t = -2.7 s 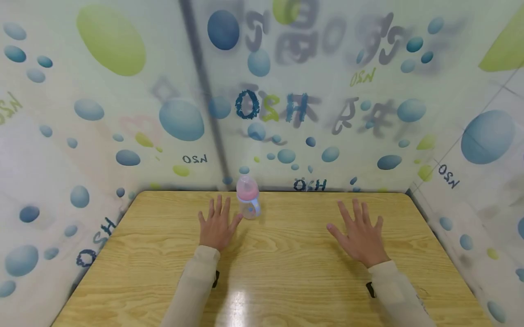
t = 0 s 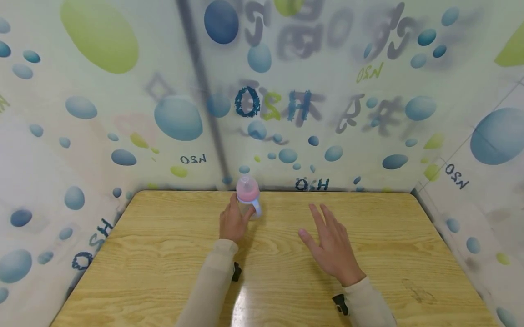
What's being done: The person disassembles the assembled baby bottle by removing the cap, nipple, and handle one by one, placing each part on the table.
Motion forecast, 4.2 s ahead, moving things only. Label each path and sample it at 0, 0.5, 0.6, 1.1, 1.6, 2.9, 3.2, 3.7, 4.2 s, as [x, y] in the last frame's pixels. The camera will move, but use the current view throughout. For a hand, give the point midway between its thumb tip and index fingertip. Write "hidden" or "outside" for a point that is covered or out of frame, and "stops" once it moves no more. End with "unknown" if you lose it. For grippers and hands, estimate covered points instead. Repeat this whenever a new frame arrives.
clear baby bottle body: [248, 210] [249, 213] [250, 213] [258, 218] [269, 221] [283, 236] stops
clear dome bottle cap: [247, 183] [249, 186] [250, 188] [261, 190] [276, 192] [301, 211] [302, 214] stops
pink collar with nipple: [248, 193] [249, 195] [250, 197] [261, 199] [275, 201] [297, 218] [298, 220] stops
light blue bottle handle ring: [254, 203] [255, 206] [256, 208] [265, 211] [277, 214] [293, 233] stops
left hand: [242, 200] [244, 203] [246, 204] [254, 208] [266, 211] [285, 226] stops
right hand: [301, 217] [295, 218] [293, 220] [289, 221] [291, 219] [298, 213] stops

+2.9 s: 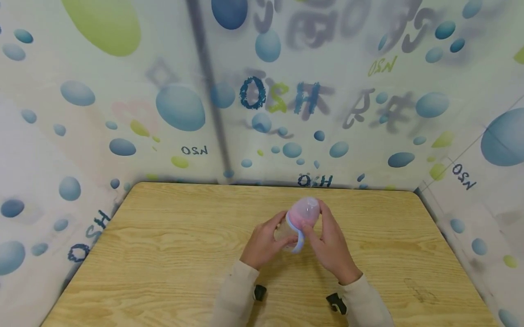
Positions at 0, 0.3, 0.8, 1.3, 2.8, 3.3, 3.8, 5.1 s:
clear dome bottle cap: [306, 208] [307, 211] [309, 212] [309, 214] [337, 206] [331, 216] [326, 228] [321, 240]
right hand: [303, 211] [302, 211] [304, 212] [304, 214] [336, 206] [329, 215] [323, 226] [320, 239]

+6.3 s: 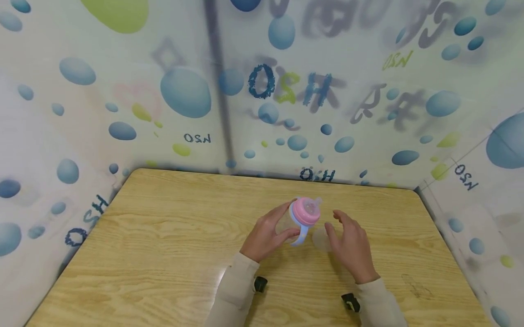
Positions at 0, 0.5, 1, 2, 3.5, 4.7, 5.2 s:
right hand: [325, 217] [306, 212] stops

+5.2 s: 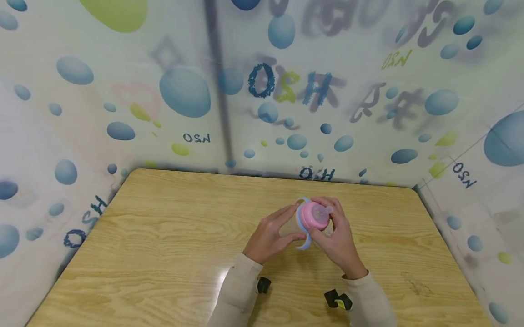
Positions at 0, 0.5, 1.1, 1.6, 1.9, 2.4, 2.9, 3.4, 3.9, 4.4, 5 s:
pink collar with nipple: [315, 215] [314, 213] [313, 212] [313, 213] [315, 214] [316, 214] [314, 213] [315, 213] [317, 213] [320, 213] [339, 209]
right hand: [305, 213] [308, 207] [306, 211] [304, 211] [305, 211] [305, 211] [306, 212] [306, 212] [306, 211] [311, 211] [331, 207]

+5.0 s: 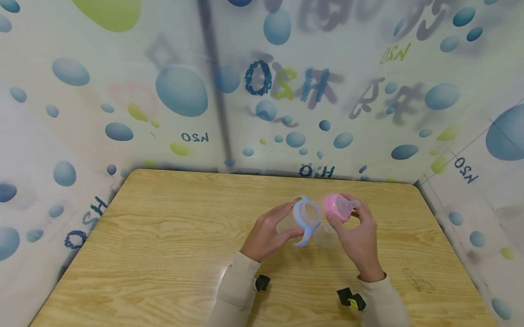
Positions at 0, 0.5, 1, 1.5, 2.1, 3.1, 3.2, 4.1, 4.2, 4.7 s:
pink collar with nipple: [338, 207] [345, 211] [349, 217] [351, 225] [352, 232] [348, 240] [347, 240] [343, 243] stops
right hand: [330, 205] [336, 208] [340, 215] [343, 221] [344, 229] [339, 237] [338, 237] [336, 241] [336, 240] [311, 227]

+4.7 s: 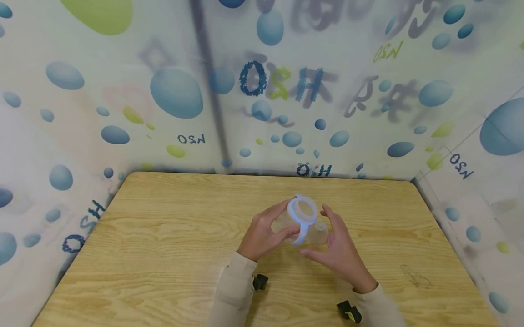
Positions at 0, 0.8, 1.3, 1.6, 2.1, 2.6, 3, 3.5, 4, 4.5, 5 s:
clear baby bottle body: [287, 222] [287, 222] [292, 219] [294, 218] stops
light blue bottle handle ring: [303, 216] [304, 216] [319, 208] [334, 204] [352, 207] [360, 218] [360, 224] [364, 230] [366, 234] [365, 237] [356, 233]
right hand: [308, 226] [296, 222] [310, 215] [325, 210] [342, 212] [352, 222] [354, 228] [357, 234] [357, 239] [353, 243] [355, 235]

